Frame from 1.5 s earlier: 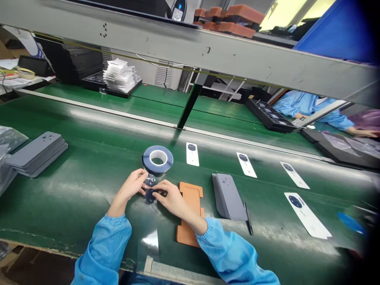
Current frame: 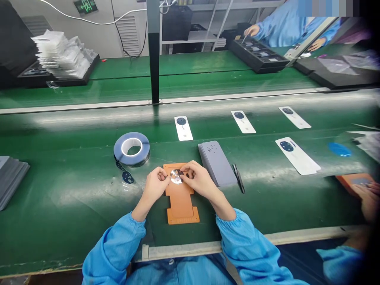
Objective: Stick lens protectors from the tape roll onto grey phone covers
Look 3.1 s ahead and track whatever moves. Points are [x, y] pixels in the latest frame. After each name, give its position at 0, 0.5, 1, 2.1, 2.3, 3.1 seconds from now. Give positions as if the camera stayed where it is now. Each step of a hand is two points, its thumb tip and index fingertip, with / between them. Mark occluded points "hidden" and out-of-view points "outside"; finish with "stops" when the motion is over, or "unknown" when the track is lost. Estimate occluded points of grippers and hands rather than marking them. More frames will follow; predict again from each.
grey phone cover: [218, 163] [218, 163] [218, 163] [206, 179] [181, 192] [178, 196]
left hand: [170, 178]/[166, 178] [169, 179]/[166, 178] [167, 183]/[166, 180] [169, 180]/[166, 183] [173, 187]/[166, 183] [171, 193]/[164, 194]
right hand: [182, 175]/[182, 173] [184, 175]/[186, 174] [210, 152]/[208, 138] [204, 159]/[204, 149] [179, 175]/[178, 168] [173, 188]/[167, 178]

